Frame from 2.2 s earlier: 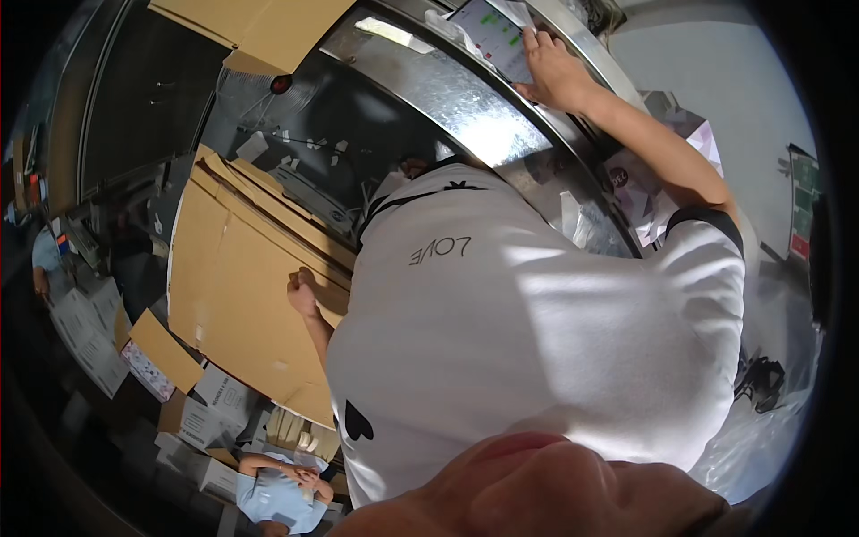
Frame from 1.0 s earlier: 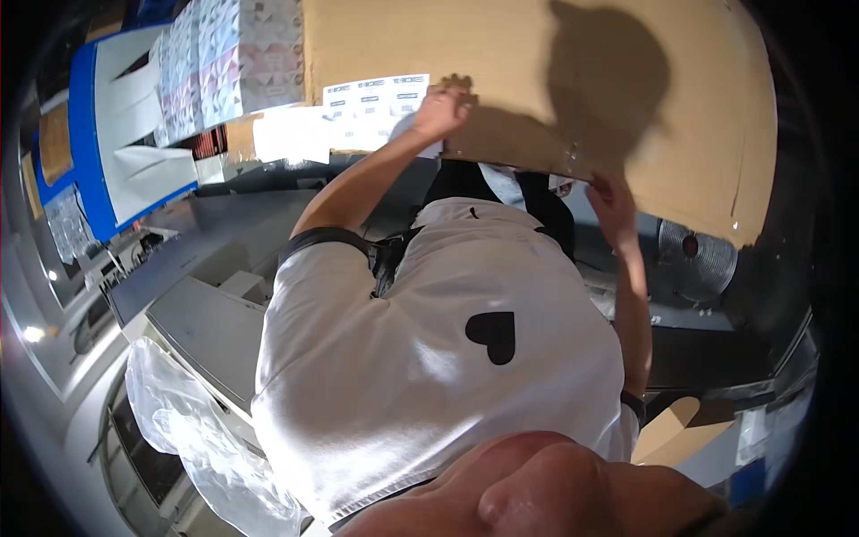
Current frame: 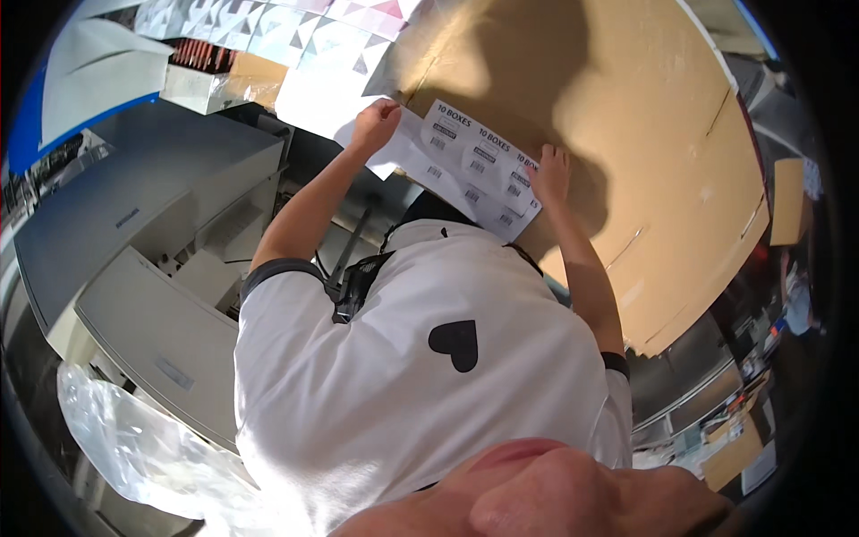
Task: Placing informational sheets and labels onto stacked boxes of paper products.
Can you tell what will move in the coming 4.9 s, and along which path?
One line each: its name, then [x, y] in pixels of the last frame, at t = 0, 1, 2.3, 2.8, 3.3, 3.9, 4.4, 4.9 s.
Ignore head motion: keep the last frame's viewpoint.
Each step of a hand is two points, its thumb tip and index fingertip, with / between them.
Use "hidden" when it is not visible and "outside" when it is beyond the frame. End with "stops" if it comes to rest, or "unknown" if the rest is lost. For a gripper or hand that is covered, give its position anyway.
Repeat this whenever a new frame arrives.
white label backing strip: [481, 150] [504, 178] [580, 411] [574, 412] [572, 414] [569, 418] [570, 415] [578, 412]
10 BOXES sticker: hidden [539, 197] [582, 382] [577, 384] [573, 387] [571, 390] [572, 388] hidden
left hand: [395, 109]/[393, 105] [441, 162]/[446, 163] [606, 374]/[610, 356] [599, 384]/[606, 368] [592, 387]/[607, 367] [584, 398]/[602, 378] [587, 394]/[604, 376] [586, 374]/[594, 357]
right hand: [528, 165]/[539, 156] [537, 174]/[538, 167] [589, 394]/[596, 390] [585, 395]/[590, 392] [579, 402]/[584, 399] [579, 402]/[585, 399] [578, 400]/[584, 397] [576, 388]/[581, 391]

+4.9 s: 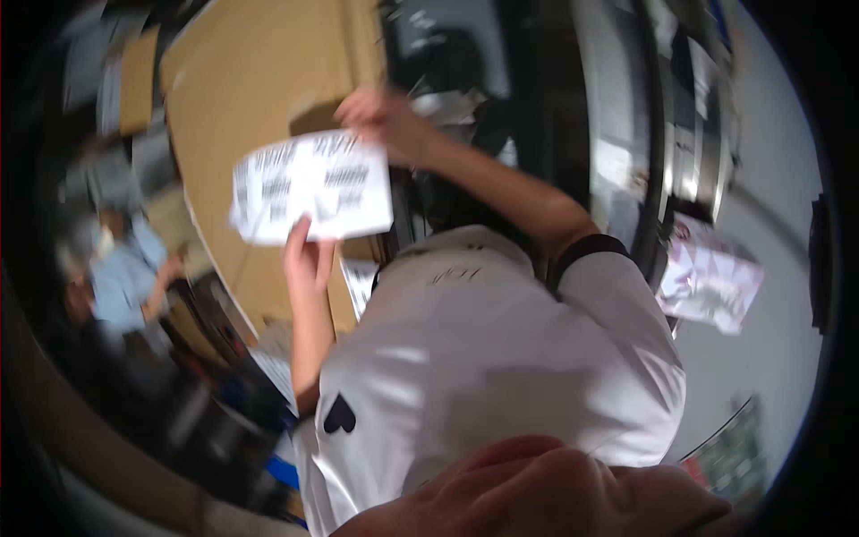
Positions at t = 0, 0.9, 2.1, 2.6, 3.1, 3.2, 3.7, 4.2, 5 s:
white label backing strip: [311, 188] [293, 346] [341, 415] [337, 415] [305, 402] [303, 408] [314, 426] [319, 419] [351, 414]
10 BOXES sticker: hidden hidden hidden [288, 374] [271, 422] [267, 431] stops
10 BOXES sticker: hidden [274, 367] [335, 432] [331, 434] [296, 427] [295, 432] [300, 434] [304, 436] [302, 421]
10 BOXES sticker: hidden [292, 371] [348, 434] [328, 425] [302, 413] [301, 417] [310, 428] [318, 422] [355, 417]
left hand: [304, 217]/[303, 195] [296, 333]/[291, 326] [344, 418]/[343, 415] [341, 418]/[337, 415] [312, 410]/[306, 402] [313, 419]/[307, 410] [310, 425]/[306, 419] [320, 421]/[317, 415] [360, 417]/[354, 415]
right hand: [352, 131]/[345, 121] [288, 303]/[291, 301] [286, 371]/[284, 372] [286, 358]/[275, 356] [287, 396]/[282, 396] [286, 397]/[282, 398] [304, 417]/[301, 416] [304, 411]/[303, 406] [300, 403]/[297, 403]

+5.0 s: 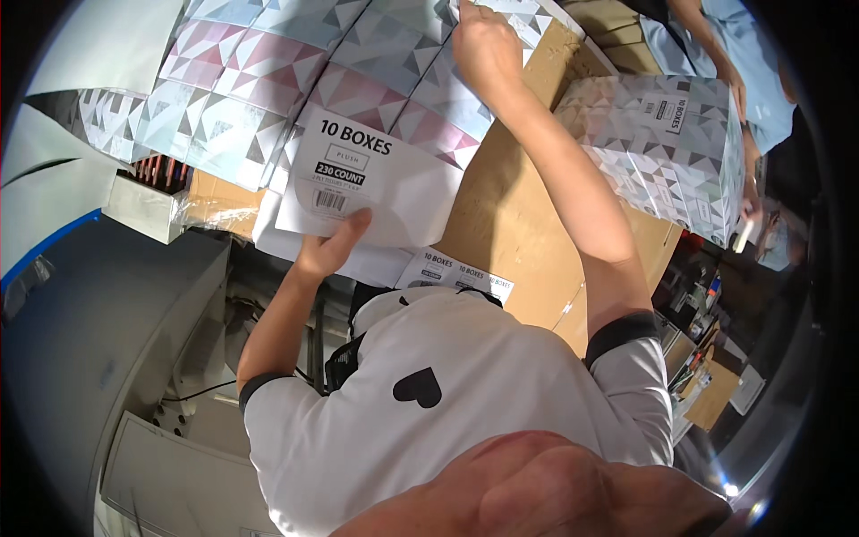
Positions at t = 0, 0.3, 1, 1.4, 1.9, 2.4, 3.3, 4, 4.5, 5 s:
white label backing strip: [373, 181] [370, 174] [379, 181] [367, 185] [355, 182] [363, 192] [506, 266] [359, 315] [243, 211] [228, 197]
10 BOXES sticker: [456, 8] [455, 11] [458, 26] [457, 22] [465, 23] [467, 16] stops
10 BOXES sticker: [341, 168] [344, 168] [339, 162] [335, 155] [338, 156] [342, 151] [508, 225] [529, 126] outside outside
left hand: [363, 214]/[363, 186] [364, 217]/[366, 190] [358, 210]/[357, 179] [357, 206]/[355, 171] [358, 203]/[360, 178] [356, 204]/[358, 174] [431, 199]/[454, 195] [292, 246]/[298, 247] [239, 205]/[242, 210] [231, 199]/[233, 208]
right hand: [465, 28]/[469, 21] [463, 34]/[463, 22] [471, 22]/[494, 13] [489, 18]/[492, 23] [489, 21]/[498, 33] [409, 52]/[430, 14] [539, 226]/[551, 190] [540, 96]/[521, 93] outside outside

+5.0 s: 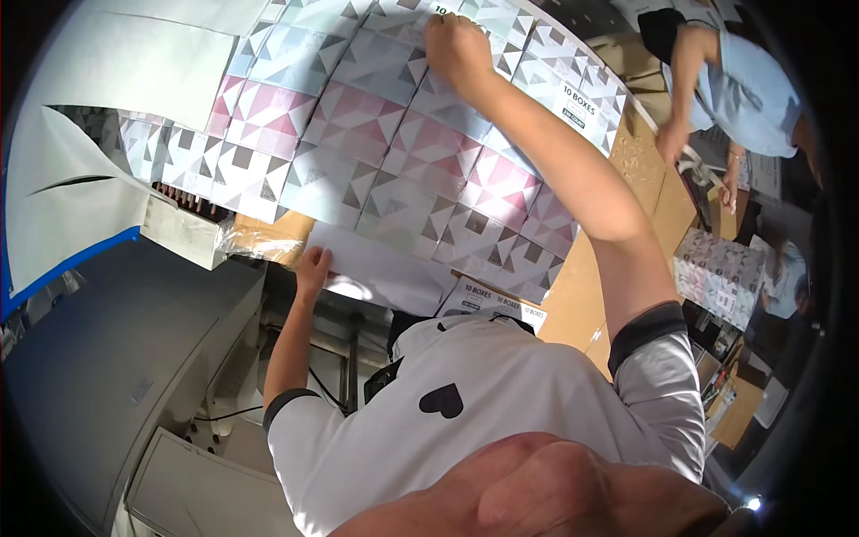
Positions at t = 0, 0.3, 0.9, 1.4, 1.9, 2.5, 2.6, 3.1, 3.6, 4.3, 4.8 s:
white label backing strip: [383, 268] [381, 273] [372, 261] [348, 265] stops
white label backing strip: [494, 301] [494, 301] [494, 301] [493, 308] [525, 288] [539, 238] [525, 223] [544, 209] [582, 229] [594, 247] [573, 250]
10 BOXES sticker: [446, 19] [476, 43] stops
10 BOXES sticker: hidden hidden hidden [529, 314] [548, 308] [565, 201] [561, 184] hidden hidden hidden [585, 263]
10 BOXES sticker: hidden hidden hidden [500, 310] [534, 296] [548, 232] [549, 214] [588, 205] [617, 227] [633, 248] [598, 249]
left hand: [327, 251]/[328, 259] [322, 252]/[324, 258] [308, 247]/[309, 252] [358, 285]/[352, 264] [417, 299]/[416, 283] [538, 254]/[537, 215] [548, 251]/[545, 206] [587, 255]/[581, 224] [618, 273]/[614, 253] [629, 301]/[626, 275] [597, 297]/[609, 274]
right hand: [435, 38]/[439, 30] [396, 73]/[405, 38] [639, 238]/[636, 229] [504, 302]/[514, 289] [545, 287]/[543, 284] [602, 291]/[617, 272] [576, 281]/[596, 257] [596, 268]/[603, 251] [629, 284]/[624, 274] [635, 301]/[628, 295] [640, 297]/[629, 294]

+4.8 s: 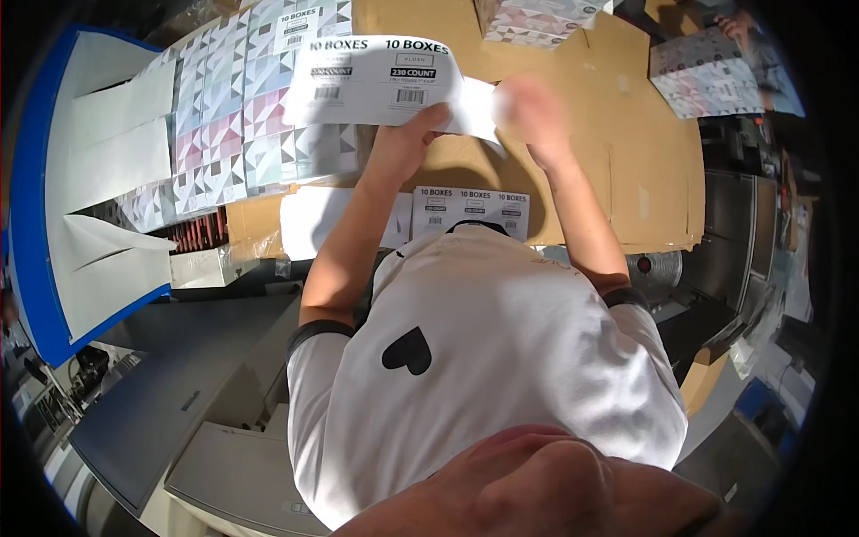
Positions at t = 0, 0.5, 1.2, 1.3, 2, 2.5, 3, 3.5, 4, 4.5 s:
white label backing strip: [383, 83] [330, 110] [215, 192] [213, 186] [215, 148] [185, 160] [184, 162] [166, 165] [142, 178] [119, 168]
10 BOXES sticker: [476, 107] [427, 87] outside [213, 10] [235, 18] [205, 57] [209, 58] [192, 64] stops
10 BOXES sticker: [413, 72] [377, 93] [219, 191] [220, 187] [282, 150] [241, 156] [240, 159] [221, 160] [195, 163] [190, 132]
wrapped pack of patterned tissue boxes: [293, 121] [293, 121] [293, 121] [293, 121] [327, 81] outside stops
wrapped pack of patterned tissue boxes: [208, 121] [208, 121] [208, 121] [208, 121] [231, 106] [217, 92] stops
left hand: [440, 102]/[442, 83] [395, 132]/[389, 112] [235, 200]/[241, 191] [235, 196]/[242, 188] [277, 180]/[291, 169] [244, 184]/[256, 171] [244, 185]/[255, 174] [224, 187]/[236, 173] [202, 190]/[213, 173] [147, 156]/[165, 141]
right hand: [510, 88]/[498, 92] [475, 100]/[462, 96] outside/[261, 6] [227, 12]/[251, 14] [265, 11]/[289, 6] [254, 53]/[250, 51] [253, 55]/[253, 53] [236, 117]/[231, 100] [250, 46]/[261, 43] [213, 115]/[197, 100]

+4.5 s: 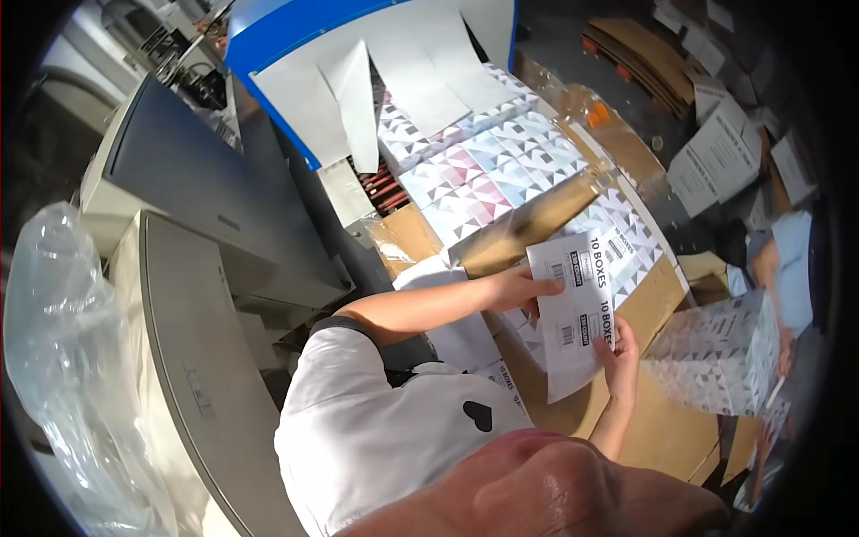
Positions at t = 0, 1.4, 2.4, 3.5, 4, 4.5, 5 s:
white label backing strip: [573, 311] [569, 309] [610, 192] [601, 192] [575, 221] [520, 226] [421, 199]
10 BOXES sticker: [584, 329] [582, 330] [648, 218] hidden [597, 254] [581, 232] [551, 133]
left hand: [560, 286]/[568, 288] [553, 295]/[560, 290] [606, 210]/[615, 193] [616, 240]/[617, 226] [583, 243]/[597, 230] [489, 214]/[503, 193] [396, 186]/[412, 169]
right hand: [596, 341]/[604, 313] [626, 353]/[634, 334] [618, 266]/[638, 248] [619, 256]/[614, 252] [619, 261]/[613, 260] [601, 231]/[590, 228] [551, 142]/[553, 137]

